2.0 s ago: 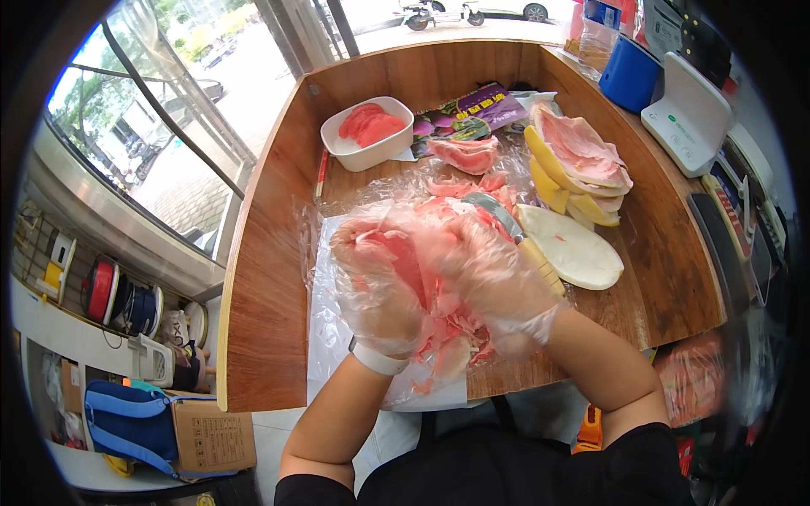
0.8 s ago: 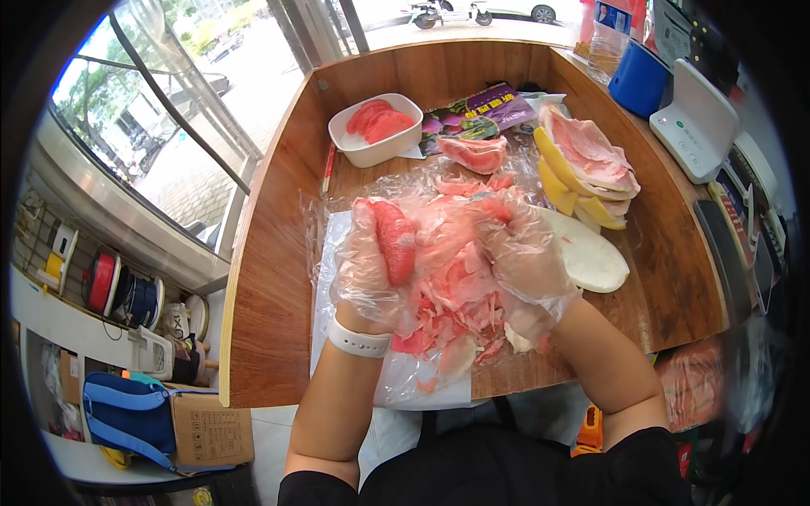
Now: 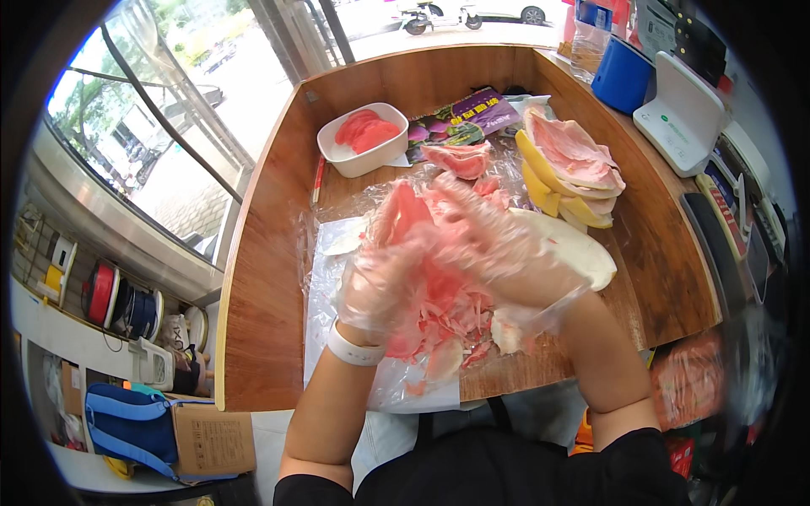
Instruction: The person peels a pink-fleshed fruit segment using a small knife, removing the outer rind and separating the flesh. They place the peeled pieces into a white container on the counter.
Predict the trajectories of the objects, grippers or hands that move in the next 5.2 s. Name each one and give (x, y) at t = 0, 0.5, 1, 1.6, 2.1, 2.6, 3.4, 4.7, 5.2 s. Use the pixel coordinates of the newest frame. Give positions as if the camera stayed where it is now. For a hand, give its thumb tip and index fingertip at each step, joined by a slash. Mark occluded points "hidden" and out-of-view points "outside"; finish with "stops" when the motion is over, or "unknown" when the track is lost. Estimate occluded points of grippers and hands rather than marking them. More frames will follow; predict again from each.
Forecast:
pink pomelo segment: (405, 218) (437, 234) (453, 256) (473, 254) (444, 235) (446, 239) (484, 217) (388, 236) (382, 239)
small curved knife with wooden handle: (500, 229) (500, 229) (500, 229) (500, 229) (500, 229) (500, 229) hidden (506, 210) (444, 257)
left hand: (416, 239)/(405, 200) (428, 252)/(422, 242) (429, 247)/(421, 249) (381, 215)/(383, 210) (423, 237)/(428, 235) (420, 239)/(437, 229) (421, 250)/(416, 227) (359, 210)/(402, 209) (349, 213)/(376, 211)
right hand: (446, 244)/(449, 188) (444, 250)/(441, 218) (453, 241)/(451, 216) (471, 220)/(450, 206) (444, 247)/(442, 231) (446, 251)/(440, 235) (548, 159)/(470, 170) (519, 228)/(519, 212) (459, 278)/(470, 285)

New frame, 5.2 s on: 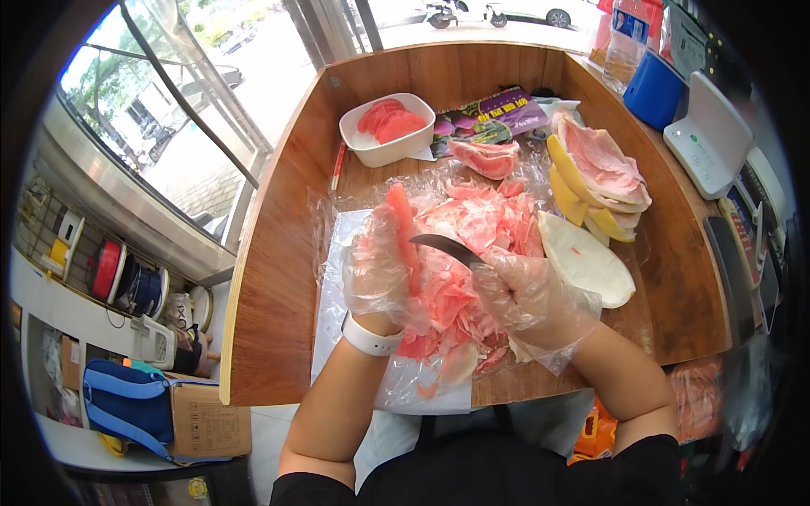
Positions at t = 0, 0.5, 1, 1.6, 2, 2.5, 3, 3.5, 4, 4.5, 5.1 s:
pink pomelo segment: (404, 234) (396, 233) (398, 234) (398, 235) (400, 234) (405, 234) (400, 232) (395, 233) (395, 235) (398, 236) (385, 233)
small curved knife with wooden handle: (466, 257) (467, 254) (470, 249) (464, 256) (470, 246) (467, 250) (464, 261) (465, 260) (461, 257) (448, 276) (460, 260)
left hand: (372, 204)/(399, 203) (366, 205)/(392, 206) (372, 207)/(398, 209) (369, 208)/(395, 209) (372, 207)/(399, 209) (379, 206)/(406, 210) (375, 213)/(399, 206) (367, 213)/(393, 203) (368, 211)/(394, 206) (376, 212)/(390, 206) (357, 209)/(371, 197)
right hand: (481, 280)/(491, 288) (485, 281)/(495, 288) (489, 276)/(494, 284) (489, 280)/(490, 289) (489, 273)/(491, 285) (491, 272)/(493, 284) (489, 282)/(489, 290) (488, 284)/(490, 293) (486, 284)/(490, 290) (502, 299)/(475, 265) (487, 297)/(482, 285)

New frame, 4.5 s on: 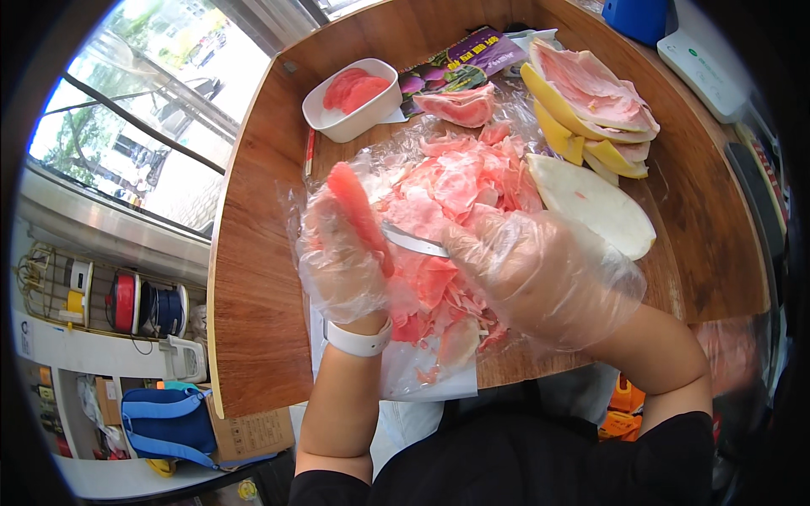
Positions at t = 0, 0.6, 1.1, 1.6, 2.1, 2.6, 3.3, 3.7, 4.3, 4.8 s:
pink pomelo segment: (361, 215) (348, 215) (353, 215) (350, 215) (345, 216) (345, 215) (340, 218) (339, 227) (366, 229) (426, 240)
small curved knife with wooden handle: (430, 248) (437, 229) (435, 237) (435, 238) (434, 241) (440, 235) (448, 220) (472, 166) (440, 217) (472, 199)
left hand: (325, 197)/(349, 183) (306, 198)/(329, 179) (311, 194)/(337, 178) (305, 196)/(331, 180) (300, 198)/(326, 179) (312, 201)/(331, 181) (293, 202)/(329, 187) (310, 194)/(353, 170) (334, 192)/(383, 159) (391, 202)/(431, 177)
right hand: (498, 265)/(459, 231) (474, 267)/(467, 254) (467, 268)/(475, 267) (467, 265)/(478, 267) (466, 272)/(481, 272) (463, 270)/(484, 270) (468, 254)/(482, 256) (485, 202)/(483, 208) (469, 236)/(464, 232) (452, 226)/(442, 207)

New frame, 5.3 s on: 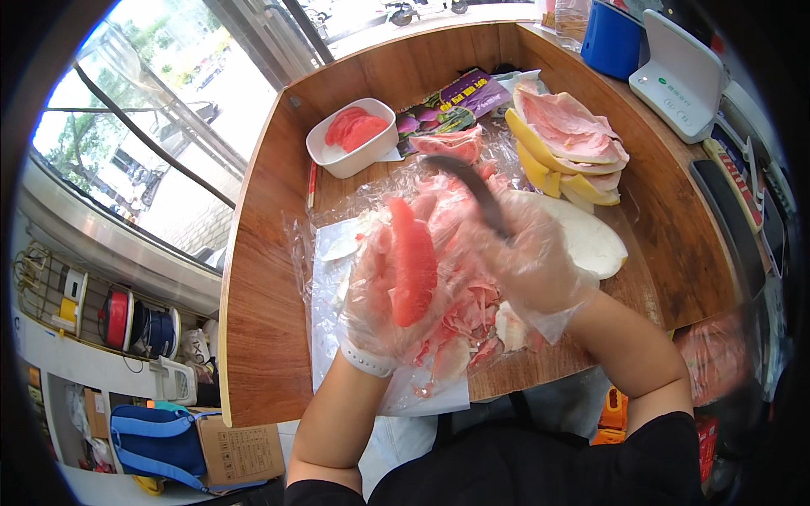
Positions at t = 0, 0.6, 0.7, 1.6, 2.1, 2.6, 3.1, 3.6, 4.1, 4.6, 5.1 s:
pink pomelo segment: (413, 262) (439, 242) (427, 237) (444, 246) (439, 266) (440, 267) (378, 243) (388, 232) (394, 226) (413, 232) (397, 233)
small curved knife with wooden handle: (485, 200) (483, 217) (481, 215) (479, 208) (474, 211) (472, 217) (489, 205) (451, 229) (451, 237) (454, 253) (481, 205)
left hand: (379, 228)/(429, 205) (422, 242)/(437, 212) (426, 256)/(432, 226) (436, 262)/(436, 240) (426, 258)/(444, 234) (423, 253)/(444, 237) (332, 222)/(376, 205) (374, 225)/(388, 201) (387, 224)/(384, 199) (406, 232)/(410, 210) (386, 240)/(392, 204)
right hand: (470, 226)/(460, 220) (456, 257)/(451, 216) (460, 251)/(458, 216) (472, 244)/(471, 239) (476, 245)/(465, 254) (462, 245)/(437, 243) (464, 242)/(459, 242) (469, 249)/(476, 262) (469, 249)/(482, 266) (474, 259)/(491, 282) (475, 231)/(470, 222)

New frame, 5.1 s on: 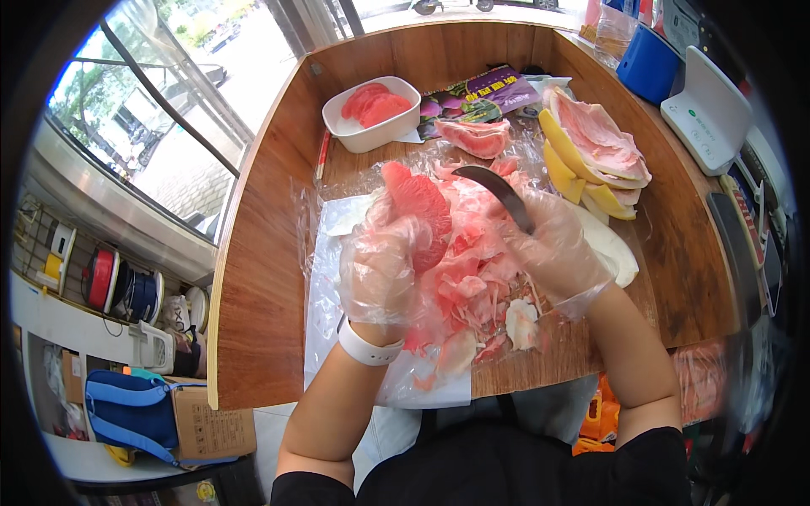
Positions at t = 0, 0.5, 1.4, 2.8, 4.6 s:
pink pomelo segment: (420, 214) (433, 207) (427, 228) (407, 236) (437, 266)
small curved knife with wooden handle: (509, 199) (482, 236) (511, 161) (469, 231) (484, 224)
left hand: (410, 219)/(417, 183) (441, 246)/(425, 187) (399, 213)/(441, 190) (389, 205)/(418, 198) (415, 228)/(424, 220)
right hand: (500, 224)/(494, 214) (471, 256)/(477, 235) (530, 182)/(530, 202) (492, 242)/(469, 255) (501, 253)/(491, 248)

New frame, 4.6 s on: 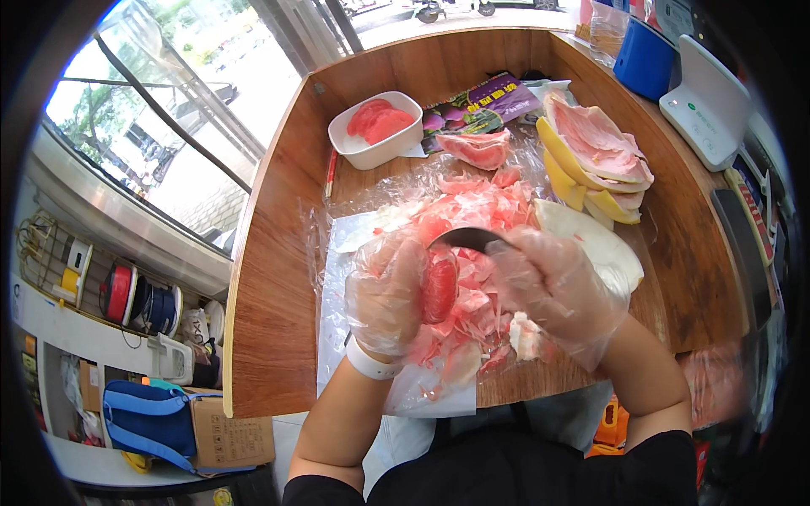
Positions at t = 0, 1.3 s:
small curved knife with wooden handle: (481, 239) (463, 265)

